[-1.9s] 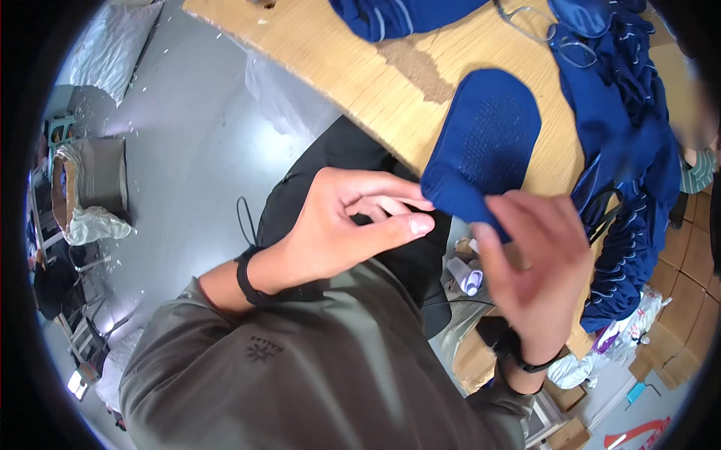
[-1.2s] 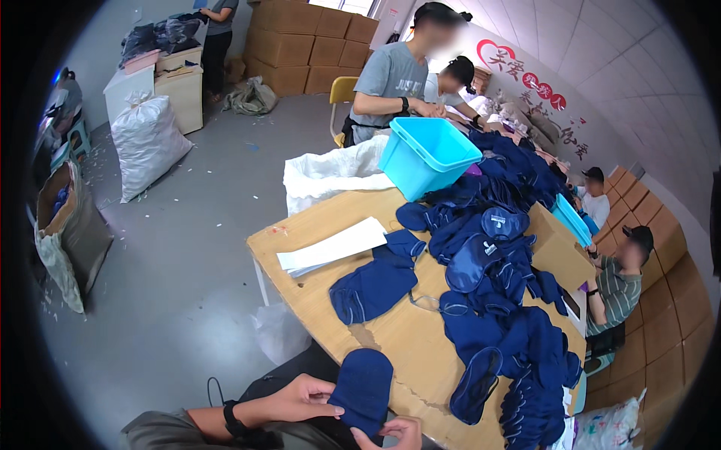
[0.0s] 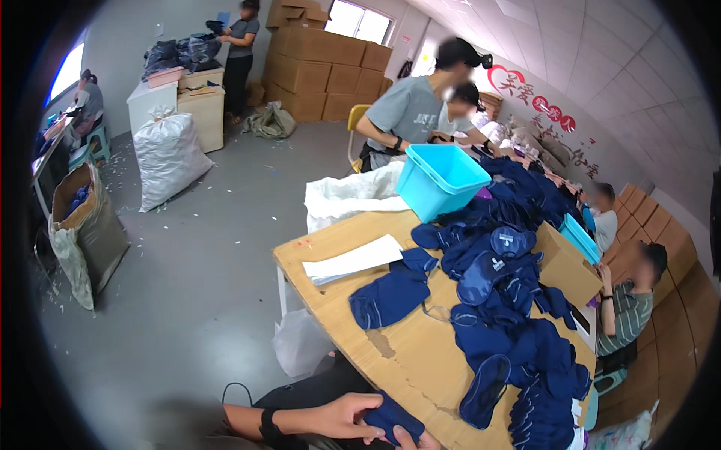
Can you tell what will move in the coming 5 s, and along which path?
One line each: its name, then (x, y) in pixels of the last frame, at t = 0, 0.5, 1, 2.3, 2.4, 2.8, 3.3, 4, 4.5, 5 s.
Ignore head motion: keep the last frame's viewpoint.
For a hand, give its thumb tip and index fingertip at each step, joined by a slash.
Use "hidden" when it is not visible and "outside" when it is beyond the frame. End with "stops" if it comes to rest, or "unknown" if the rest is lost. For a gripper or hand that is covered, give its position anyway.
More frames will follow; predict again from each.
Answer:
navy blue socks with grip dots: (394, 418) (391, 402) (400, 414) (401, 411) (397, 415) (381, 418) (377, 414) (407, 438) (516, 426) (518, 417)
navy satin eye mask with black straps: (486, 390) (486, 390) (486, 390) (486, 390) (486, 390) (486, 390) (486, 390) (486, 390) (486, 390) (468, 387)
left hand: (384, 433)/(382, 426) (378, 408)/(379, 408) (384, 420)/(381, 412) (382, 431)/(385, 412) (387, 423)/(381, 411) (379, 410)/(384, 403) (371, 413)/(372, 404) (408, 434)/(407, 425) (465, 431)/(475, 418) (436, 424)/(443, 421)
right hand: (396, 427)/(400, 421) (385, 421)/(396, 408) (390, 429)/(403, 417) (399, 424)/(404, 416) (399, 420)/(404, 411) (383, 424)/(397, 407) (372, 421)/(385, 404) outside/(418, 432) (511, 438)/(525, 423) (513, 423)/(525, 416)

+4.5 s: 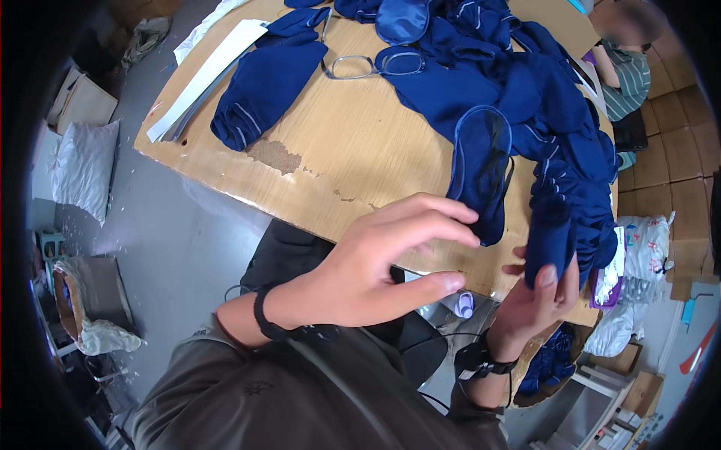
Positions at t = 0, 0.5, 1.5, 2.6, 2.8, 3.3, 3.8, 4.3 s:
navy blue socks with grip dots: (548, 242) (544, 215) (512, 211) (522, 206) (526, 206) (512, 214) (500, 229) (498, 214)
navy satin eye mask with black straps: (480, 172) (454, 174) (331, 143) (393, 161) stops
left hand: (459, 282)/(473, 244) (424, 250)/(431, 244) (324, 189)/(336, 178) (342, 297)/(349, 290) (337, 295)/(343, 289) (328, 292)/(333, 288) (310, 205)/(306, 167) (353, 201)/(352, 171)
right hand: (544, 267)/(560, 233) (540, 229)/(554, 212) (508, 227)/(528, 206) (520, 221)/(537, 202) (527, 219)/(543, 205) (512, 225)/(528, 206) (502, 238)/(518, 224) (498, 227)/(507, 207)

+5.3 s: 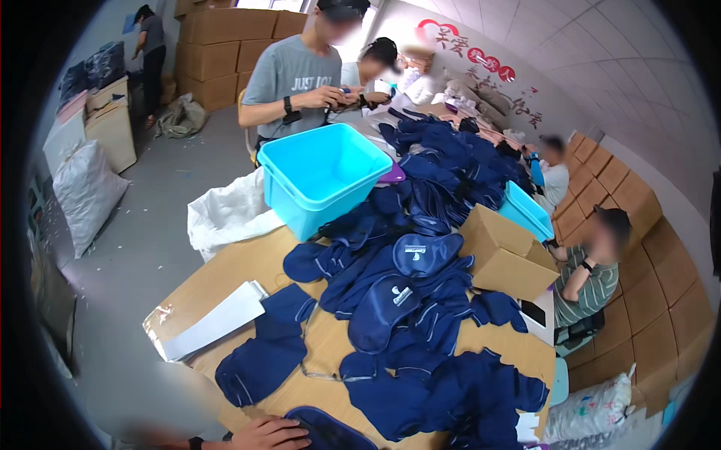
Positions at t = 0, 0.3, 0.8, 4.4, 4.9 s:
navy satin eye mask with black straps: (329, 433) (340, 438) (336, 430) (344, 433) (344, 433)
right hand: outside outside outside outside/(441, 444) outside/(441, 447)

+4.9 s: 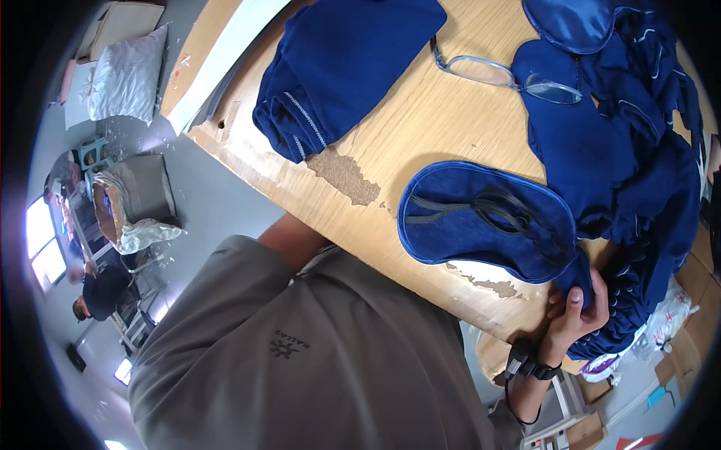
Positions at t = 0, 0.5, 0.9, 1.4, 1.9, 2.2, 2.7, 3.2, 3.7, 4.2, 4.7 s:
navy blue socks with grip dots: (575, 276) (560, 269) (556, 266) (561, 262) (566, 260) (567, 261) (570, 260) stops
right hand: (577, 289)/(587, 266) (560, 283)/(572, 258) (558, 280)/(573, 253) (563, 274)/(574, 249) (568, 270)/(578, 246) (570, 270)/(579, 244) (572, 269)/(579, 245) (578, 267)/(580, 245) stops

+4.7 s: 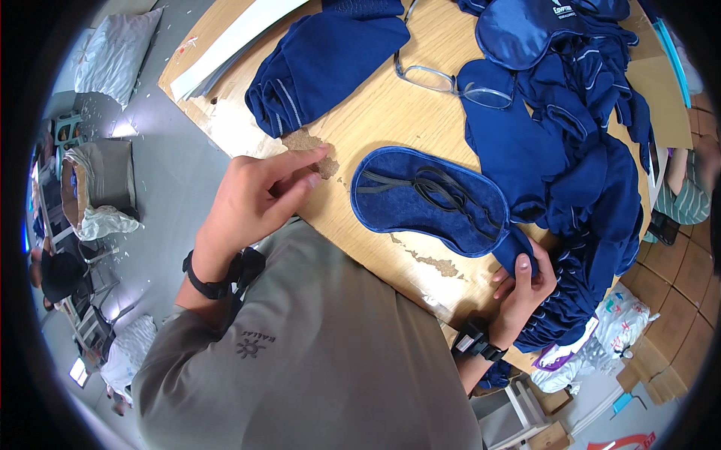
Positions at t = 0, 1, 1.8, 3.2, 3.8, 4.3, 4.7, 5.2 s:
navy blue socks with grip dots: (515, 251) (513, 251) (516, 247) (500, 234) (504, 236) (507, 238) (511, 240) (480, 252)
navy satin eye mask with black straps: (430, 200) (430, 200) (430, 200) (443, 201) (456, 193) (456, 228) (430, 199) (440, 218)
left hand: (306, 178)/(322, 146) (301, 167)/(316, 152) (301, 165)/(319, 146) (389, 226)/(401, 207) (414, 229)/(412, 229) (396, 266)/(410, 264) (350, 262)/(387, 257) (379, 263)/(401, 264)
right hand: (522, 253)/(522, 238) (518, 253)/(522, 238) (520, 251)/(523, 236) (501, 241)/(514, 224) (502, 232)/(515, 218) (507, 257)/(526, 248) (504, 257)/(532, 246) (477, 267)/(504, 251)

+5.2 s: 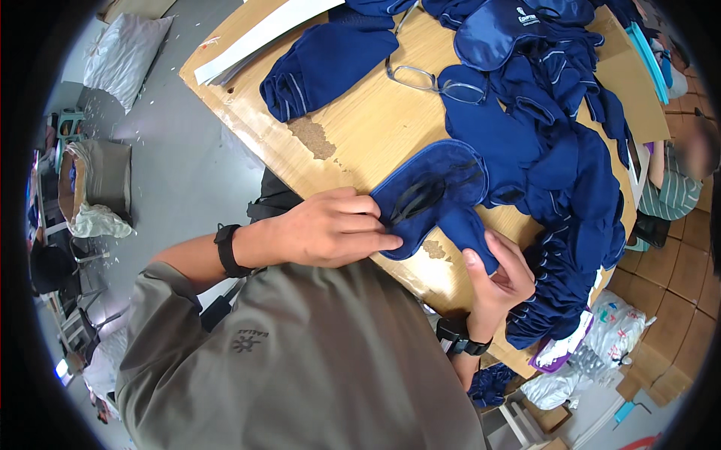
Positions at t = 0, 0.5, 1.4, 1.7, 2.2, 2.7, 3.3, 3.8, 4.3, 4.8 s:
navy blue socks with grip dots: (467, 234) (462, 215) (416, 212) (426, 221) (429, 218) hidden hidden hidden hidden hidden
navy satin eye mask with black straps: (428, 197) (435, 205) (441, 178) (441, 178) (446, 176) (450, 176) (455, 182) (463, 189) (459, 162) (460, 165)
left hand: (371, 245)/(392, 243) (378, 248)/(389, 247) (397, 241)/(394, 236) (397, 231)/(401, 230) (411, 218)/(417, 213) (424, 203)/(435, 194) (411, 221)/(442, 205) (421, 215)/(435, 199) (420, 226)/(416, 219) (428, 229)/(417, 222)
right hand: (466, 250)/(491, 231) (456, 228)/(481, 211) (423, 232)/(429, 220) (426, 233)/(427, 219) (429, 227)/(436, 212) (445, 210)/(450, 197) (453, 208)/(454, 201) (462, 231)/(474, 214) (391, 207)/(401, 166) (408, 213)/(413, 178)

